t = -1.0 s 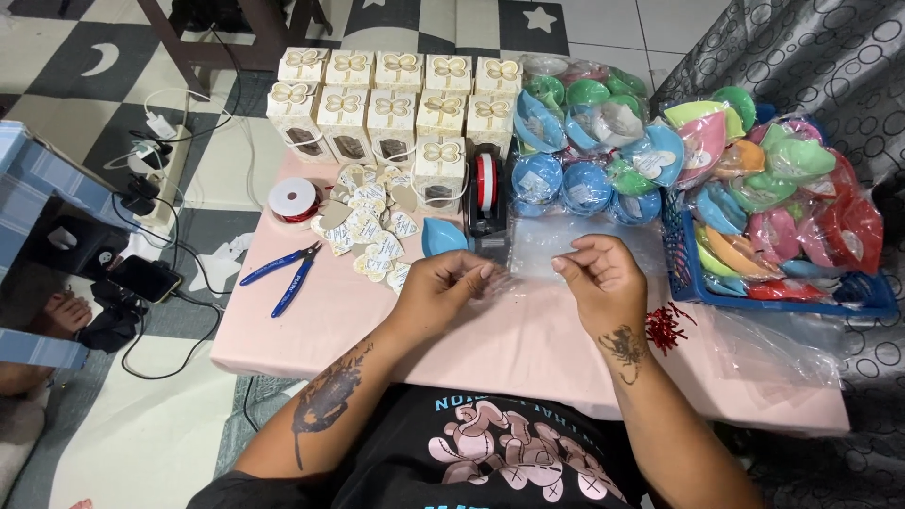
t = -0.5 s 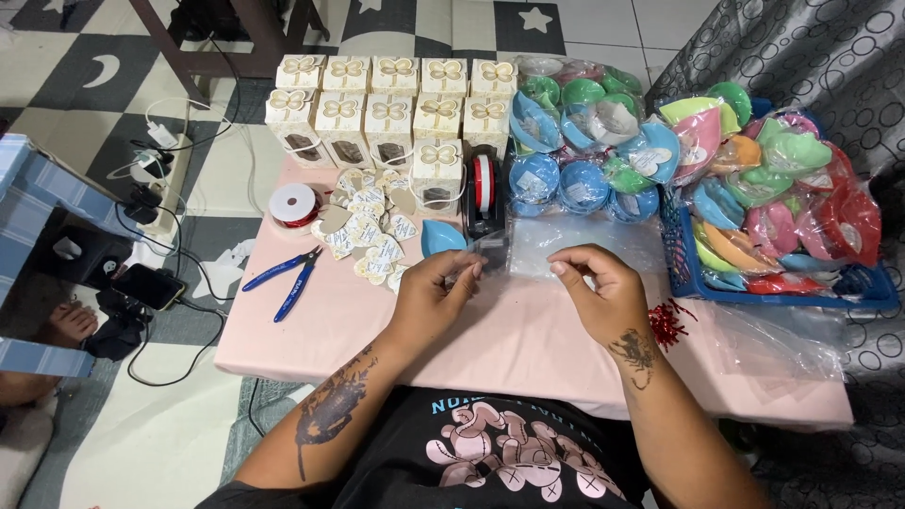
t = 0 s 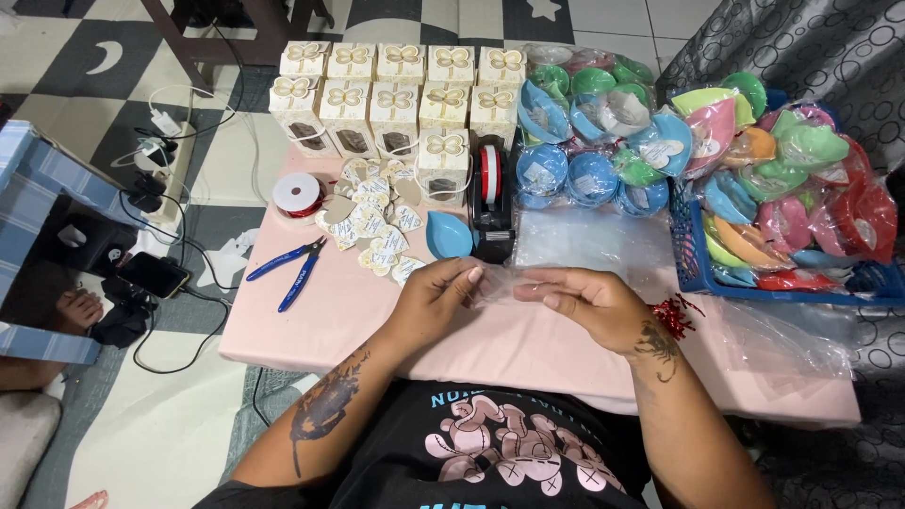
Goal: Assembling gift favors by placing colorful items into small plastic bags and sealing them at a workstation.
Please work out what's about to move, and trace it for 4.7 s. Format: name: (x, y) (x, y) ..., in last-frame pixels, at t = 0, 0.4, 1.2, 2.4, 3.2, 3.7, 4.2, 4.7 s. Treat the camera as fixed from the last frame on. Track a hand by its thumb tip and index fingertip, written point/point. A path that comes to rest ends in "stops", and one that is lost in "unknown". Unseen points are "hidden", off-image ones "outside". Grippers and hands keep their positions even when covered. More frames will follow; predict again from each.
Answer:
small clear plastic bag: (501, 286) (476, 234) (401, 251) (425, 214) (518, 269) (530, 241) (519, 277) (517, 296)
blue leaf-shaped dish: (448, 235) (448, 235) (443, 234) (502, 243) (493, 237) (551, 244) (520, 278) (518, 301)
left hand: (478, 271)/(490, 274) (402, 255)/(416, 221) (371, 229)/(369, 198) (388, 192)/(396, 154) (510, 257)/(487, 189) (501, 246)/(514, 223) (494, 277)/(499, 255) (498, 294)/(506, 265)
right hand: (545, 295)/(526, 274) (561, 274)/(541, 243) (458, 271)/(443, 261) (532, 271)/(522, 271) (554, 276)/(532, 263) (586, 248)/(590, 249) (549, 286)/(560, 261) (555, 286)/(552, 284)

